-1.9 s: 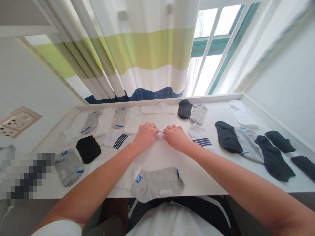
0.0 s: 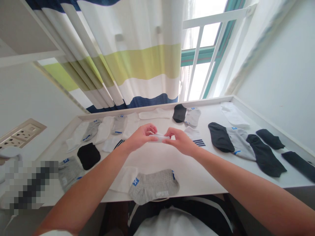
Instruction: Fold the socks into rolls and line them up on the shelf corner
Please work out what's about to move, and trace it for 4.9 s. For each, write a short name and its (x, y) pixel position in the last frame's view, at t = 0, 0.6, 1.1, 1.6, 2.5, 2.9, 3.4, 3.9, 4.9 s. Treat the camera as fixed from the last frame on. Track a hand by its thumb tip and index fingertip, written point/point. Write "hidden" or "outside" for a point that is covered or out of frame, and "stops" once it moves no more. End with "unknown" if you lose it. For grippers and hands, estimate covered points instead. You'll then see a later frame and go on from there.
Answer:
white socks with black stripes: (159, 138) (195, 143) (247, 122) (252, 115) (250, 119) (251, 118) (252, 118) (248, 119) (248, 119)
plain white sock: (234, 116) (234, 116) (234, 116) (234, 116) (234, 116) (234, 116) (234, 116) (234, 116) (230, 106)
left hand: (159, 139)/(156, 133) (194, 139)/(184, 134) (236, 112)/(232, 117) (229, 114)/(233, 114) (243, 117)/(250, 117) (241, 116)/(246, 116) (242, 115)/(245, 117) (228, 107)/(232, 107) (222, 98)/(221, 94)
right hand: (162, 140)/(166, 139) (197, 147)/(202, 146) (256, 127)/(259, 131) (260, 119)/(266, 121) (255, 119)/(259, 120) (253, 121)/(255, 120) (256, 123)/(257, 122) (277, 120)/(276, 122) (241, 120)/(240, 122)

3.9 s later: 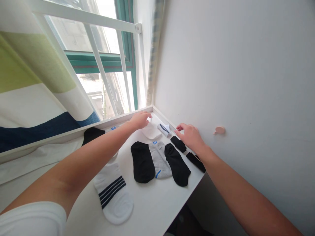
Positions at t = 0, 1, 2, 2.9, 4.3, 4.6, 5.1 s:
plain white sock: (151, 130) (144, 124) outside outside (43, 228) stops
plain white sock: (42, 161) (42, 161) (42, 161) (42, 161) (42, 161) (35, 160) (8, 175)
left hand: (147, 121)/(150, 119) (139, 112)/(138, 109) (13, 200)/(28, 178) outside/(24, 194) outside outside outside
right hand: (176, 130)/(176, 131) (155, 137)/(154, 138) outside outside (75, 158)/(64, 160) (71, 159)/(67, 160) (23, 155)/(21, 150)

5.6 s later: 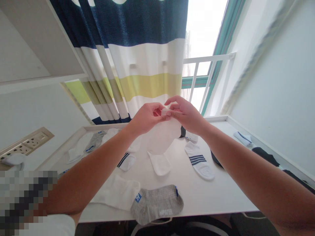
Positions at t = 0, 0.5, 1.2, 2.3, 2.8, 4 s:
plain white sock: (162, 134) (168, 131) (157, 154) (157, 150) (157, 151) (157, 153)
left hand: (174, 117)/(167, 116) (166, 118)/(164, 117) (158, 131)/(159, 125) (159, 137)/(158, 136) (159, 138)/(157, 137) (152, 138)/(153, 137)
right hand: (164, 111)/(166, 107) (165, 137)/(159, 128) (163, 168)/(154, 159) (158, 161)/(153, 154) (158, 161)/(154, 155) (161, 166)/(158, 159)

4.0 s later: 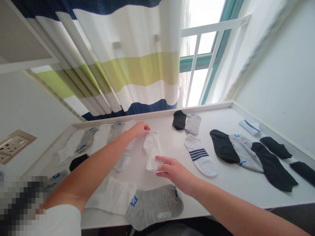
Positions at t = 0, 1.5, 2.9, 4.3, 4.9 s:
left hand: (148, 133)/(149, 132) (141, 149)/(145, 147) (145, 151)/(146, 153) (157, 179)/(153, 174) (155, 177)/(153, 180)
right hand: (156, 169)/(153, 158) (165, 173)/(161, 164) (169, 176)/(165, 167) (160, 174)/(162, 175) (160, 177)/(161, 176)

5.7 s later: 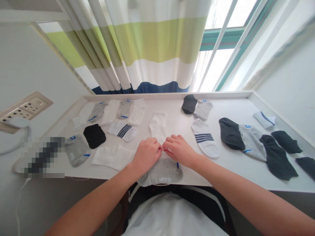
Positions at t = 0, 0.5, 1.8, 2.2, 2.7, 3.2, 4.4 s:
right hand: (165, 150)/(165, 150) (164, 147)/(164, 150) (163, 149)/(165, 150) (163, 145)/(163, 148) (165, 148)/(164, 147) (165, 144)/(163, 148) (164, 144)/(163, 143)

